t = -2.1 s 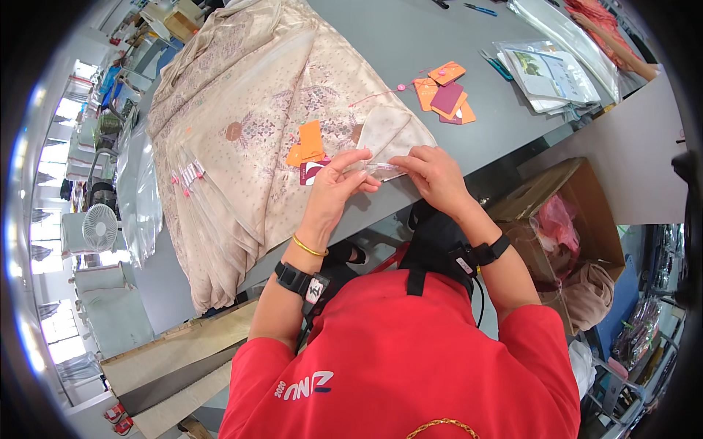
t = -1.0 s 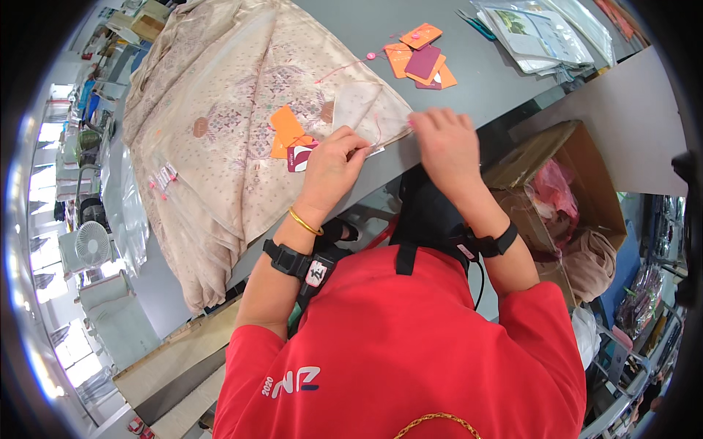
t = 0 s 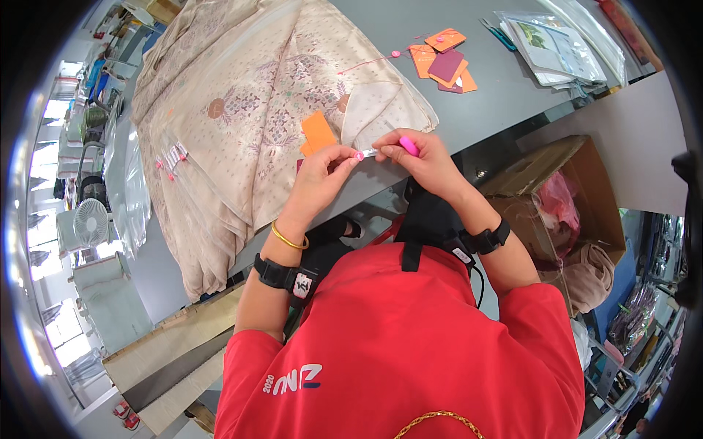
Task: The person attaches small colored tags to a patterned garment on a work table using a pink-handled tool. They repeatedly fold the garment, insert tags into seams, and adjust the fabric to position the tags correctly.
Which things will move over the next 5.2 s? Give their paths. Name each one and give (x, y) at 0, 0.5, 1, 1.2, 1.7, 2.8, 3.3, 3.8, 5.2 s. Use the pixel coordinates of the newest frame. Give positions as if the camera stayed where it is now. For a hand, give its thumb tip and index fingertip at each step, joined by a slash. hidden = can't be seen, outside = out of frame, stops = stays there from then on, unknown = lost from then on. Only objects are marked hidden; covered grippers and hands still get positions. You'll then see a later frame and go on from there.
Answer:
pink-handled hook tool: (409, 145) (383, 156) (377, 159) (385, 152) (386, 154) outside (393, 92) (428, 121) (434, 125)
stack of beige patterned scarves: (253, 115) (253, 115) (253, 115) (253, 115) (253, 115) (253, 115) (253, 116) (253, 118) (252, 97)
orange hang tag with pink string: (317, 131) (317, 131) (317, 131) (318, 132) (323, 139) (374, 133) (373, 131) (348, 110) hidden
strung maroon and orange tag pair: (305, 149) (305, 149) (305, 149) (305, 149) (305, 149) outside (451, 18) stops
left hand: (356, 159)/(360, 157) (357, 161)/(360, 160) (356, 159)/(360, 157) (359, 161)/(361, 159) (364, 168)/(366, 161) (370, 212)/(374, 195) (362, 151)/(358, 116) (321, 109)/(321, 83) (156, 126)/(152, 119)
right hand: (383, 151)/(376, 145) (377, 163)/(370, 154) (374, 160)/(369, 150) (375, 160)/(371, 151) (378, 160)/(376, 152) outside (386, 108)/(387, 91) (416, 131)/(414, 122) (420, 135)/(422, 128)

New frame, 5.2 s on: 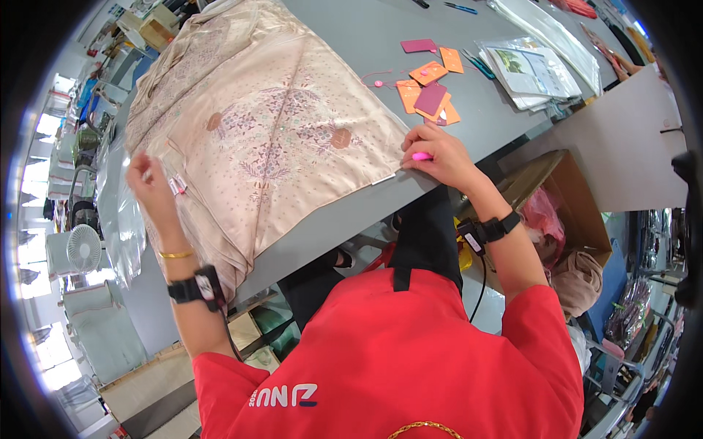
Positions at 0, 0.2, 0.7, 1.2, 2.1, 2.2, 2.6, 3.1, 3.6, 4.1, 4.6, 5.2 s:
pink-handled hook tool: (421, 157) (426, 143) (404, 117) (429, 162) (415, 171) (401, 173) (412, 164) (412, 164) (413, 164) (383, 173) (418, 175) (399, 168)
orange hang tag with pink string: (408, 95) (408, 95) (408, 95) (408, 95) (408, 95) (408, 95) (408, 95) (408, 95) (356, 128) (299, 171) (300, 171) (313, 177)
left hand: (154, 157)/(150, 149) (287, 190)/(290, 178) (369, 170)/(367, 166) (370, 173)/(367, 173) (377, 178)/(373, 177) (379, 181)/(374, 178) (365, 108)/(360, 103) (353, 65)/(353, 72) (299, 136)/(306, 134) (360, 180)/(367, 162) (367, 184)/(374, 169) (379, 179)/(377, 178)
right hand: (408, 167)/(410, 160) (407, 154)/(410, 151) (396, 124)/(400, 125) (421, 168)/(421, 163) (412, 177)/(409, 171) (399, 179)/(395, 175) (397, 182)/(378, 176) (395, 186)/(377, 177) (397, 178)/(381, 172) (399, 176)/(383, 168) (437, 178)/(428, 170) (391, 181)/(394, 169)

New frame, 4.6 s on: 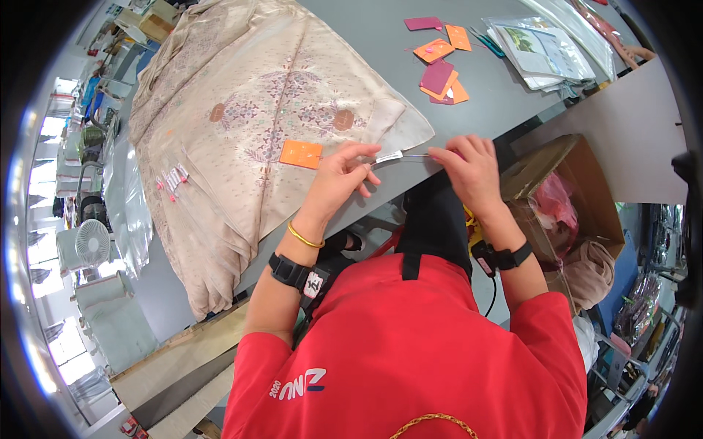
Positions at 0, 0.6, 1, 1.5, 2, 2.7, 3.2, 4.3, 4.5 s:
pink-handled hook tool: (423, 156) (394, 149) (439, 142) (397, 172) (389, 174) (391, 143) (431, 47) (391, 15) (391, 15)
pile of maroon and orange tags: (439, 80) (439, 80) (439, 80) (439, 80) (439, 80) (439, 80) (439, 80) (471, 114) (476, 124)
orange hang tag with pink string: (301, 154) (315, 160) (316, 158) (322, 163) (320, 163) (320, 164) (341, 126) stops
strung maroon and orange tag pair: (439, 29) (439, 29) (439, 29) (439, 29) (439, 29) (439, 29) (413, 39) hidden hidden
left hand: (372, 166)/(379, 150) (384, 161)/(383, 159) (369, 169)/(369, 161) (357, 179)/(364, 174) (364, 177)/(368, 176) (359, 178)/(360, 175) (356, 150)/(360, 137) (439, 144)/(448, 128) (438, 161)/(447, 141)
right hand: (446, 159)/(435, 151) (397, 163)/(400, 150) (420, 151)/(412, 158) (382, 175)/(372, 168) (382, 176)/(376, 168) (376, 162)/(379, 153) (417, 67)/(423, 38) (451, 172)/(440, 118) (462, 152)/(446, 125)

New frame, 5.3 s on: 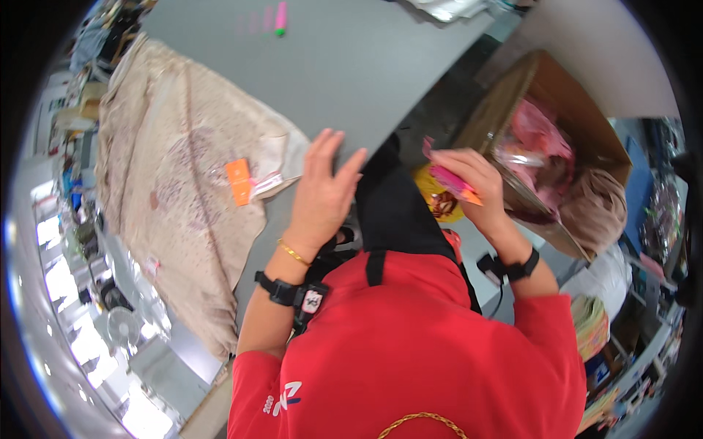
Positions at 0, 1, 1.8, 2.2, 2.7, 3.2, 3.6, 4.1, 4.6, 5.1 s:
stack of beige patterned scarves: (189, 189) (189, 189) (189, 189) (176, 191) (141, 225) (159, 232) (164, 218) (163, 233) (167, 246) (166, 201)
left hand: (349, 177)/(362, 150) (257, 187)/(240, 172) (144, 229)/(153, 237) (139, 235)/(146, 221) (160, 222)/(150, 214) (299, 248)/(266, 226) (225, 301)/(215, 312) (207, 299)/(210, 292) (188, 335)/(188, 324) (202, 279)/(183, 278)
right hand: (444, 180)/(438, 159) (298, 187)/(254, 161) (194, 244)/(183, 231) (174, 231)/(182, 209) (164, 205)/(177, 194) (310, 99)/(341, 64) (259, 154)/(274, 130) (261, 153)/(256, 151) (253, 256)/(252, 241) (218, 260)/(225, 239)

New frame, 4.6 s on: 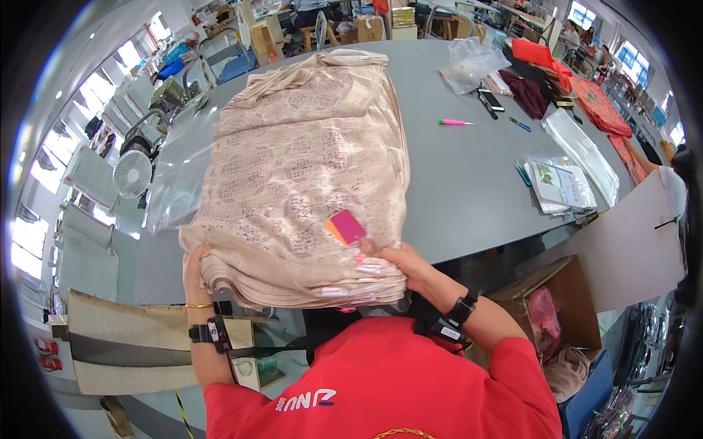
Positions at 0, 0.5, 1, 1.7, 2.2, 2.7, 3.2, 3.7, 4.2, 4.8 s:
pink-handled hook tool: (453, 122) (453, 122) (453, 122) (453, 122) (453, 122) (453, 122) (453, 122) (518, 127) hidden hidden
stack of beige patterned scarves: (308, 181) (304, 159) (304, 151) (333, 152) (350, 142) (353, 136) (354, 169) (353, 184) (352, 184) (350, 176)
left hand: (201, 250)/(207, 244) (263, 232)/(249, 213) (264, 230)/(242, 215) (236, 173)/(235, 157) (280, 178)/(277, 148) (345, 172)/(358, 160) (304, 202)/(316, 190) (418, 291)/(423, 256) (410, 277)/(418, 260) (431, 270)/(436, 237)
right hand: (370, 250)/(362, 244) (319, 231)/(320, 227) (342, 112)/(361, 107) (338, 195)/(346, 194) (484, 142)/(481, 136) (428, 135)/(433, 126) (433, 213)/(427, 210) (514, 135)/(505, 123) (504, 124)/(505, 122) (413, 198)/(422, 172)

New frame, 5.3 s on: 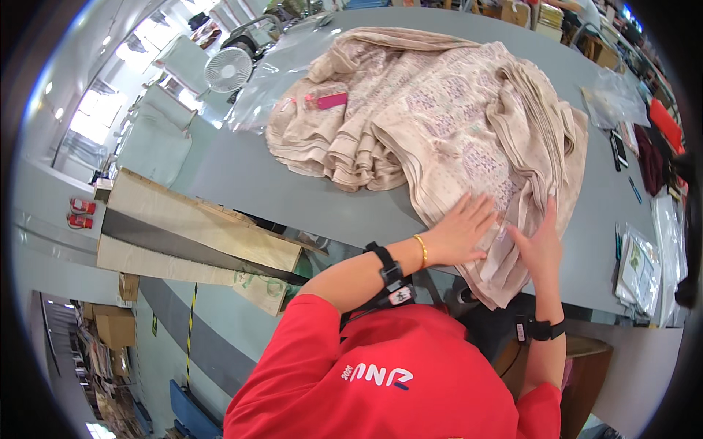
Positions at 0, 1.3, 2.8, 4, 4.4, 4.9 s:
pink-handled hook tool: hidden (534, 274) hidden (502, 294) (536, 268) (530, 268)
stack of beige patterned scarves: (439, 132) (465, 155) (458, 128) (478, 157) (485, 165) (482, 168)
left hand: (484, 251)/(495, 212) (489, 237)/(494, 228) (389, 129)/(387, 118) (398, 146)/(419, 142) (469, 259)/(470, 246) (468, 242)/(466, 238)
right hand: (518, 228)/(551, 199) (493, 271)/(488, 251) (584, 246)/(597, 235) (490, 258)/(481, 260) (508, 240)/(508, 236) (515, 261)/(519, 254)

